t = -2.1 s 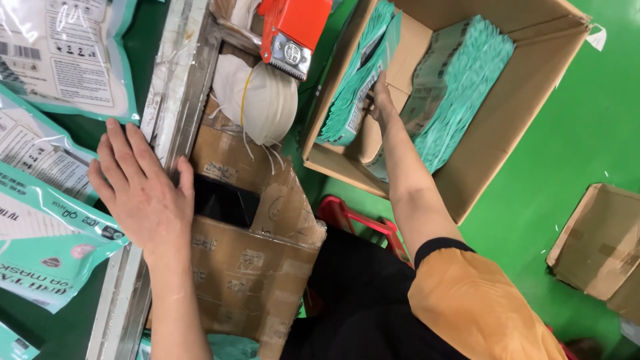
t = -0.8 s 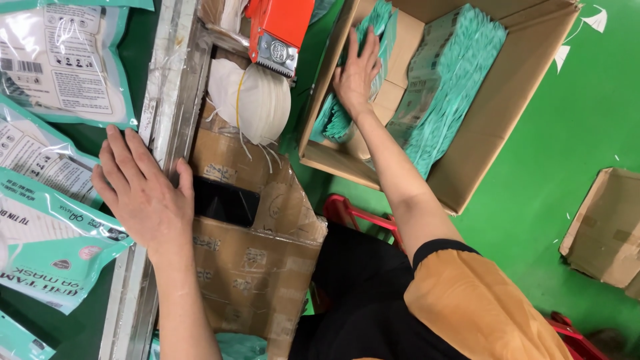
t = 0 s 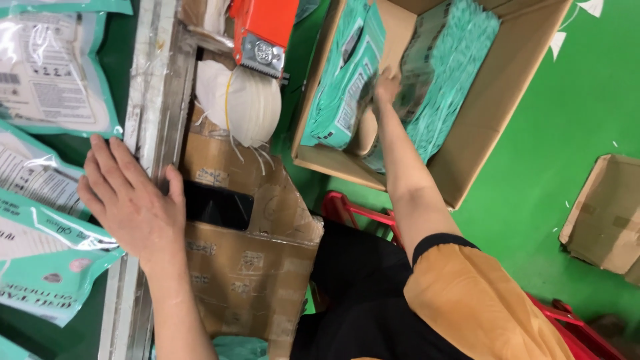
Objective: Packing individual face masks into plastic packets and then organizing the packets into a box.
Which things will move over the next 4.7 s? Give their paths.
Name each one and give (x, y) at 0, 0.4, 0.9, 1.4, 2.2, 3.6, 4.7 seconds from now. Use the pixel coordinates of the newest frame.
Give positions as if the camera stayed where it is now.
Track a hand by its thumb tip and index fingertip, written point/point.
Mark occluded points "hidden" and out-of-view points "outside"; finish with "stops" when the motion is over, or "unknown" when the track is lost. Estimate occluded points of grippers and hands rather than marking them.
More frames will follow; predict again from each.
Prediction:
small stack of teal plastic packets: (343, 75) (343, 77) (344, 90) stops
long stack of teal plastic packets: (440, 80) (440, 80) (436, 90) (434, 93) (434, 94) (423, 99) (428, 103)
right hand: (386, 64)/(392, 69) (370, 67)/(361, 77) (389, 125)/(408, 95) (395, 155)/(413, 122) (387, 166)/(394, 140) (462, 76)/(452, 49) (455, 96)/(435, 94)

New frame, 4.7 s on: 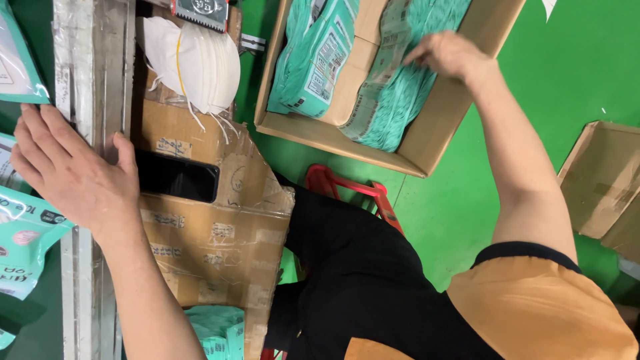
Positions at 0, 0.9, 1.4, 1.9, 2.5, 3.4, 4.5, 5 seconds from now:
right hand: (431, 55)/(411, 53) (443, 55)/(423, 48) (397, 108)/(421, 48) (423, 65)/(422, 43) (428, 68)/(427, 42) (475, 7)/(458, 18) (381, 131)/(385, 110) (378, 133)/(396, 94)

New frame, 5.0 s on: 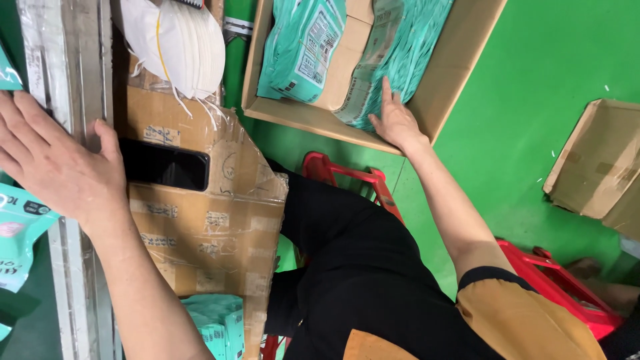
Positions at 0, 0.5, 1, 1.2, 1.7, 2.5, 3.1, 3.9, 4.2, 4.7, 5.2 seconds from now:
right hand: (371, 119)/(389, 78) (315, 140)/(314, 118) (314, 138)/(311, 121) stops

